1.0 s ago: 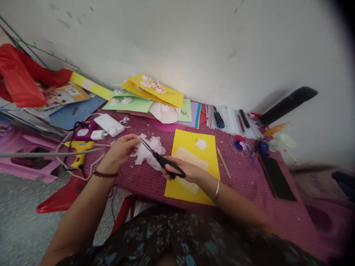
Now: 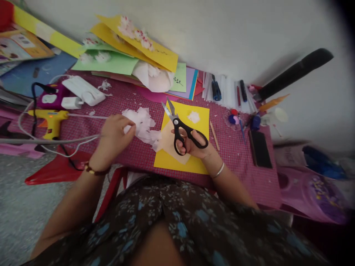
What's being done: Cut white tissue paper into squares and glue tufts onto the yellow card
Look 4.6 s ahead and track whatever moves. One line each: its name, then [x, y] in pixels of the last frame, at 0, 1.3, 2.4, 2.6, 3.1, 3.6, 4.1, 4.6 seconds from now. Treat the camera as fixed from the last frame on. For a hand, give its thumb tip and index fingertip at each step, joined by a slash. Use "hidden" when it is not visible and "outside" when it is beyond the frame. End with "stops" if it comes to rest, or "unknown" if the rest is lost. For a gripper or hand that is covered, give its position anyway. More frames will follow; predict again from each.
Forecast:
black-handled scissors: [179, 126] [177, 133] [148, 133] [149, 131] [149, 126] [150, 125] [151, 130] [148, 128]
white tissue strip: hidden [123, 96] [81, 119] [125, 119] [125, 115] [119, 109] [117, 110] [123, 113]
left hand: [134, 126]/[135, 128] [113, 95]/[111, 101] [99, 128]/[105, 125] [130, 126]/[130, 118] [126, 118]/[126, 124] [119, 113]/[117, 118] [117, 111]/[116, 115] [125, 113]/[122, 117]
right hand: [191, 128]/[172, 131] [187, 140]/[175, 142] [156, 143]/[155, 145] [158, 141]/[157, 143] [157, 134]/[158, 139] [156, 132]/[156, 136] [160, 137]/[157, 141] [156, 135]/[155, 139]

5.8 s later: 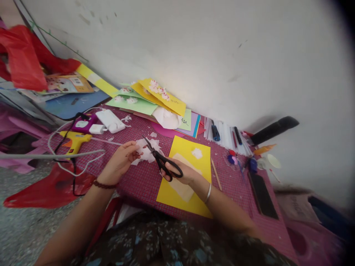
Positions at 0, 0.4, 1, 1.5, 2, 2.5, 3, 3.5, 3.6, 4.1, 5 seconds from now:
black-handled scissors: [159, 157] [162, 158] [162, 159] [157, 160] [184, 167] [187, 168] [164, 168] [159, 163] [159, 161] [158, 162] [158, 165]
white tissue strip: [141, 145] [142, 144] [137, 142] [140, 146] [155, 147] [167, 148] [143, 144] [140, 148] [139, 148] [142, 144] [136, 144]
left hand: [142, 146]/[138, 147] [142, 145]/[137, 144] [137, 142]/[131, 143] [143, 144]/[138, 146] [138, 143]/[139, 137] [165, 143]/[164, 145] [144, 140]/[140, 145] [141, 147]/[136, 152] [139, 149]/[133, 152] [145, 148]/[140, 150] [139, 146]/[133, 148]
right hand: [166, 165]/[164, 170] [167, 164]/[165, 168] [169, 167]/[164, 170] [159, 166]/[158, 169] [199, 172]/[178, 176] [201, 177]/[180, 178] [171, 179]/[166, 182] [162, 169]/[160, 171] [163, 170]/[160, 172] [158, 172]/[154, 169] [163, 175]/[161, 176]

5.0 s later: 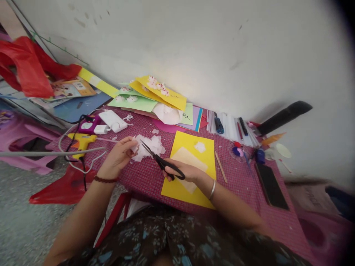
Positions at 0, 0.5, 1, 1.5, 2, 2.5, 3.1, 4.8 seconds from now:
black-handled scissors: [160, 160] [161, 157] [162, 162] [161, 160] [162, 158] [167, 155] [216, 166] [237, 183]
white tissue strip: [138, 141] [142, 144] [138, 139] [143, 142] [145, 142] [151, 139] hidden hidden
translucent tissue sheet: [188, 165] [188, 165] [188, 165] [188, 165] [188, 165] [188, 165] [188, 165] [197, 116]
left hand: [140, 143]/[135, 145] [144, 146]/[140, 146] [138, 140]/[133, 139] [145, 143]/[138, 143] [148, 141]/[142, 143] [152, 147]/[153, 132] [152, 154]/[153, 153] [203, 109]/[203, 105]
right hand: [165, 169]/[163, 170] [162, 164]/[163, 166] [166, 170]/[165, 172] [162, 166]/[162, 168] [164, 163]/[164, 167] [180, 157]/[164, 165] [228, 177]/[202, 173] [245, 199]/[221, 185]

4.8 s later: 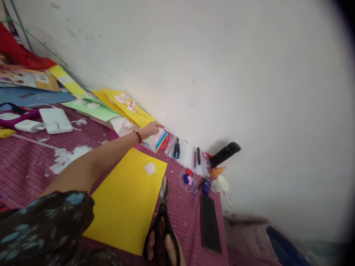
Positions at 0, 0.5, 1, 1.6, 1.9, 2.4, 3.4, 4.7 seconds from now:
black-handled scissors: [163, 214] [167, 211] [172, 208] [174, 185] [183, 157] [183, 149] stops
thin wooden craft tool: [165, 183] [165, 183] [165, 183] [165, 183] [165, 183] [165, 183] [167, 187] [168, 175]
left hand: [161, 131]/[163, 128] [159, 132]/[161, 127] [111, 189]/[113, 195] [110, 236]/[128, 230] [116, 227]/[126, 222] [119, 227]/[122, 223] [126, 192]/[128, 195] [142, 176]/[153, 165]
right hand: [169, 237]/[155, 217] [170, 228]/[159, 216] [172, 218]/[163, 210] [167, 184]/[170, 175] [179, 159]/[181, 156] [179, 151]/[183, 148] [170, 195]/[170, 191] [163, 180]/[160, 181]

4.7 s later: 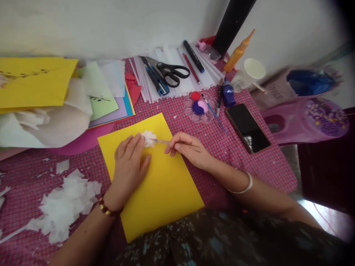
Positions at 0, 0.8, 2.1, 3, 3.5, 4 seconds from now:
thin wooden craft tool: [176, 144] [173, 142] [147, 135] [150, 127] [156, 122] [157, 120]
left hand: [147, 155]/[146, 136] [143, 154]/[145, 146] [142, 153]/[148, 144] [141, 153]/[146, 145] [144, 151]/[141, 135] [143, 151]/[145, 142]
right hand: [173, 146]/[170, 150] [174, 147]/[174, 145] [148, 135]/[146, 141] [156, 123]/[153, 131] [162, 114]/[160, 122] [161, 113]/[161, 122]

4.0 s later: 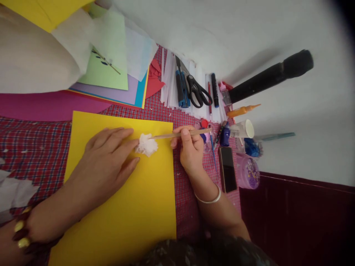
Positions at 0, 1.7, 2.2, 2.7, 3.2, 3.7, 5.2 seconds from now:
thin wooden craft tool: [180, 134] [166, 125] [162, 131] [173, 136] outside outside [185, 171]
right hand: [185, 127]/[174, 134] [166, 129]/[158, 127] [164, 132]/[162, 137] [170, 137]/[164, 135] unknown

